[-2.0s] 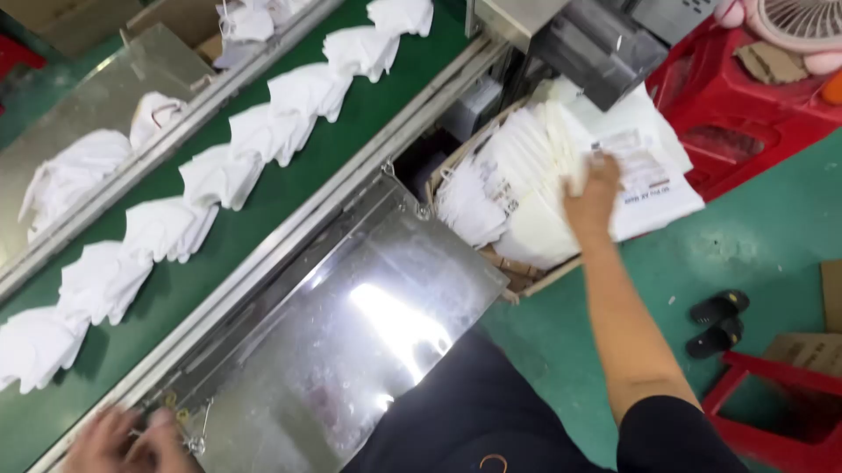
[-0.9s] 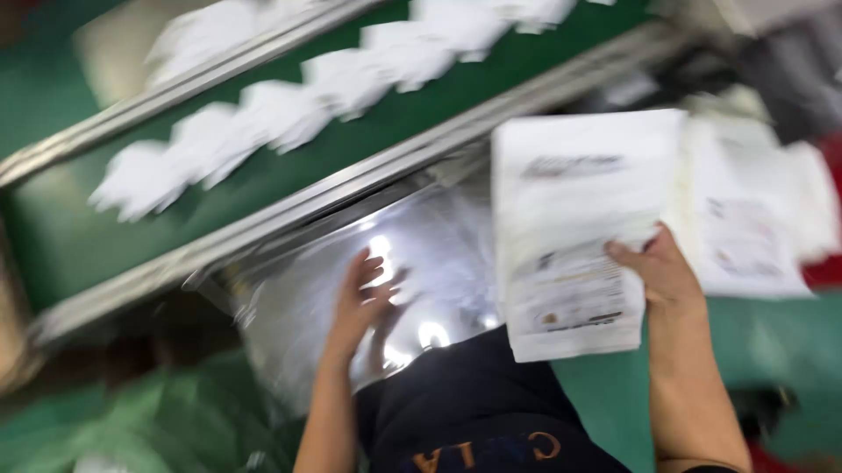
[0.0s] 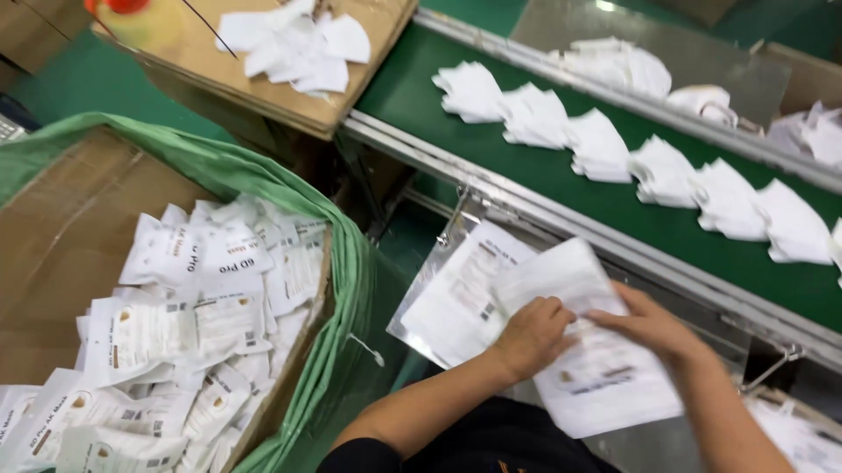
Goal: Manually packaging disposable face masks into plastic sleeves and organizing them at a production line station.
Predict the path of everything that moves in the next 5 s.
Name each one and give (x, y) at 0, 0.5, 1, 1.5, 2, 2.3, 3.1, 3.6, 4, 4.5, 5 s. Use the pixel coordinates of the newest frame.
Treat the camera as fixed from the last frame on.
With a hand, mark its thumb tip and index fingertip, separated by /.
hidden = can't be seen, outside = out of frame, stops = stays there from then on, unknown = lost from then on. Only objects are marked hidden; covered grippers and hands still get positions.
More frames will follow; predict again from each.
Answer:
bunch of printed mask sleeves: (588, 342) (613, 339) (498, 284) stops
stack of white folded masks: (566, 131) (566, 131) (566, 131) (511, 105) (499, 85) (479, 97) (538, 113) (555, 145) (719, 267) (619, 349) (611, 364)
left hand: (572, 339)/(567, 327) (455, 226)/(458, 224) (380, 141)/(365, 131) (447, 81)/(417, 63) (443, 90)/(429, 79) (470, 76)/(465, 92) (517, 134)/(521, 78) (544, 136)/(538, 79) (521, 328)/(541, 274) (601, 374)/(647, 300) (592, 373)/(618, 335)
right hand: (591, 318)/(584, 292) (609, 321)/(589, 296) (482, 263)/(460, 231) (609, 135)/(616, 131) (487, 112)/(507, 75) (479, 133)/(493, 89) (538, 127)/(584, 54) (563, 129)/(569, 130) (665, 227)/(656, 223) (620, 343)/(639, 339) (600, 375)/(615, 344)

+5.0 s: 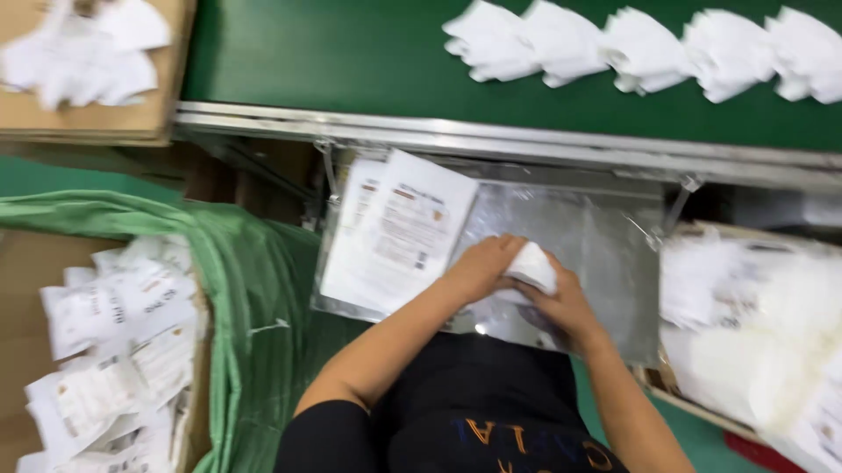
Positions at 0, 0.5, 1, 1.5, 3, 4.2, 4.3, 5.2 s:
stack of white folded masks: (529, 269) (542, 232) (548, 215) (508, 205) (503, 183) (518, 252) (512, 244) (552, 251)
printed white mask sleeve: hidden (425, 238) (458, 246) (466, 272) (479, 234) (514, 258) (503, 252) (558, 235)
left hand: (514, 285)/(525, 240) (415, 193)/(414, 189) (457, 211)/(457, 204) (477, 242)/(480, 232) (494, 209)/(474, 177) (509, 222)/(505, 216) (506, 219)/(502, 213) (505, 163)/(501, 145)
right hand: (517, 286)/(523, 250) (557, 236)/(572, 216) (558, 217)/(571, 183) (504, 233)/(505, 199) (524, 214)/(513, 181) (538, 248)/(530, 219) (521, 234)/(518, 204) (538, 85)/(561, 45)

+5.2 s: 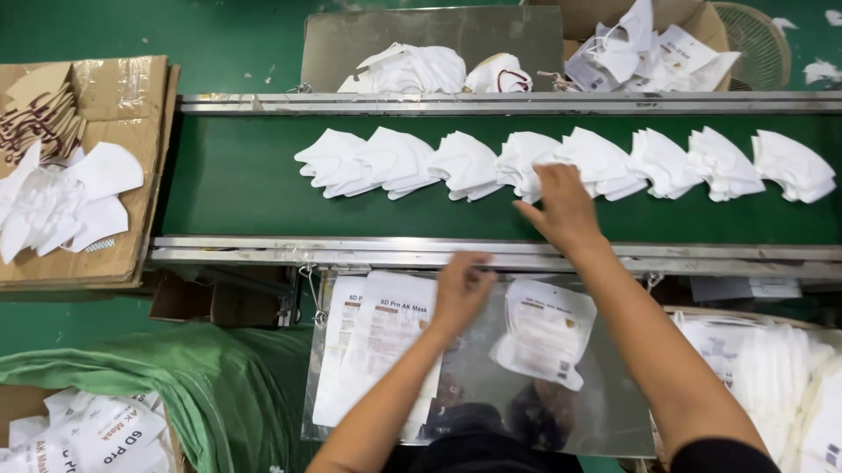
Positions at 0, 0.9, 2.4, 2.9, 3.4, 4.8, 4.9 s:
stack of white folded masks: (434, 163) (356, 165) (416, 200) (503, 278) (529, 361) (544, 315) (504, 319)
printed white mask sleeve: hidden hidden hidden hidden hidden (446, 372) (490, 373)
left hand: (494, 276)/(488, 259) (329, 165)/(298, 165) (427, 227)/(419, 179) (453, 347)/(433, 313) (459, 346)/(446, 299) (449, 324)/(449, 318) (482, 343)/(490, 332)
right hand: (519, 204)/(537, 171) (421, 196)/(429, 175) (416, 216)/(415, 165) (495, 221)/(495, 212) (500, 347)/(506, 325) (542, 301)/(547, 271) (493, 318)/(495, 285)

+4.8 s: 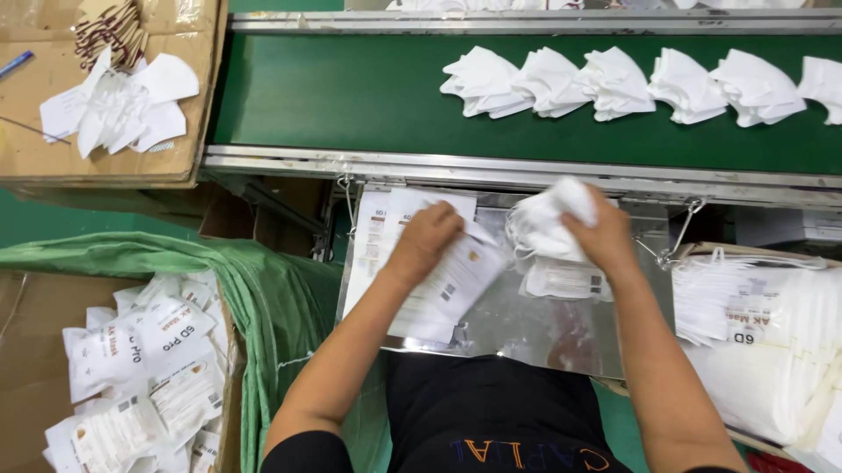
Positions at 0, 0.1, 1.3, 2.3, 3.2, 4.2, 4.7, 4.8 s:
stack of white folded masks: (553, 221) (508, 219) (502, 219) (511, 209) (522, 205) (504, 213) (504, 249) (494, 258)
printed white mask sleeve: (454, 279) (495, 276) (487, 292) (489, 274) (480, 281) (483, 274) (497, 278) (489, 269)
left hand: (459, 233)/(459, 227) (489, 248)/(498, 237) (492, 255)/(482, 247) (486, 249)/(481, 236) (491, 263)/(492, 255) (477, 261)/(467, 220) (508, 262)/(494, 233) (495, 236)/(488, 235)
right hand: (555, 219)/(563, 190) (504, 232)/(508, 201) (497, 243)/(497, 222) (505, 227)/(508, 210) (521, 212)/(503, 183) (529, 242)/(518, 226) (531, 262)/(515, 253) (513, 261)/(504, 253)

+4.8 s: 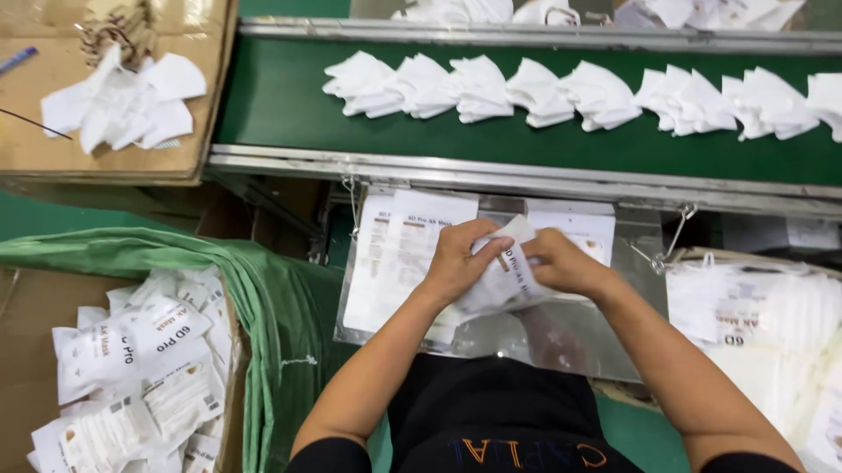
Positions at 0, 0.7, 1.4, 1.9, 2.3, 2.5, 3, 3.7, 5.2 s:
stack of white folded masks: (504, 269) (476, 286) (512, 251) stops
printed white mask sleeve: (500, 279) (475, 281) (506, 237) stops
stack of white folded masks: (450, 87) (450, 87) (450, 87) (375, 79) (378, 76) (409, 75) (418, 113) (469, 278) (523, 242)
left hand: (508, 244)/(501, 244) (477, 244)/(476, 242) (402, 149)/(402, 140) (368, 114)/(348, 105) (386, 88)/(388, 102) (426, 131)/(414, 82) (434, 131)/(411, 84) (477, 314)/(469, 246) (488, 283)/(483, 274)
right hand: (523, 271)/(514, 264) (520, 296)/(518, 288) (508, 104)/(512, 101) (394, 133)/(403, 97) (406, 134)/(404, 91) (434, 120)/(454, 49) (438, 112)/(441, 102) (468, 279)/(472, 257) (511, 268)/(510, 233)

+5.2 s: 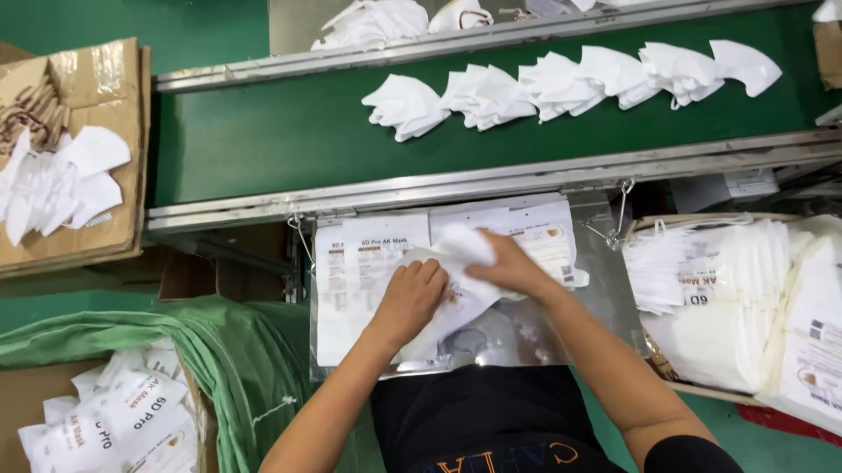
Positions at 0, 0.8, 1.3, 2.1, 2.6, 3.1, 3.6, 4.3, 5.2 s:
stack of white folded masks: (467, 250) (473, 228) (480, 214) (485, 299) (468, 301) (461, 303) (523, 272) stops
printed white mask sleeve: (441, 305) (450, 308) (437, 281) (484, 321) (467, 306) (460, 299) (523, 268) stops
stack of white folded masks: (520, 92) (520, 92) (520, 92) (520, 92) (520, 92) (520, 92) (520, 92) (380, 103) (415, 130)
left hand: (446, 293)/(440, 285) (479, 289)/(479, 281) (474, 271)/(472, 257) (491, 297)/(473, 272) (458, 275)/(456, 273) (442, 253)/(442, 258) (450, 219)/(443, 197) (361, 135)/(334, 135) (428, 155)/(405, 113)
right hand: (467, 273)/(461, 238) (476, 250)/(466, 213) (494, 255)/(471, 215) (501, 305)/(490, 297) (476, 280)/(474, 263) (496, 298)/(495, 292) (539, 105)/(537, 96) (417, 119)/(419, 95) (427, 138)/(429, 110)

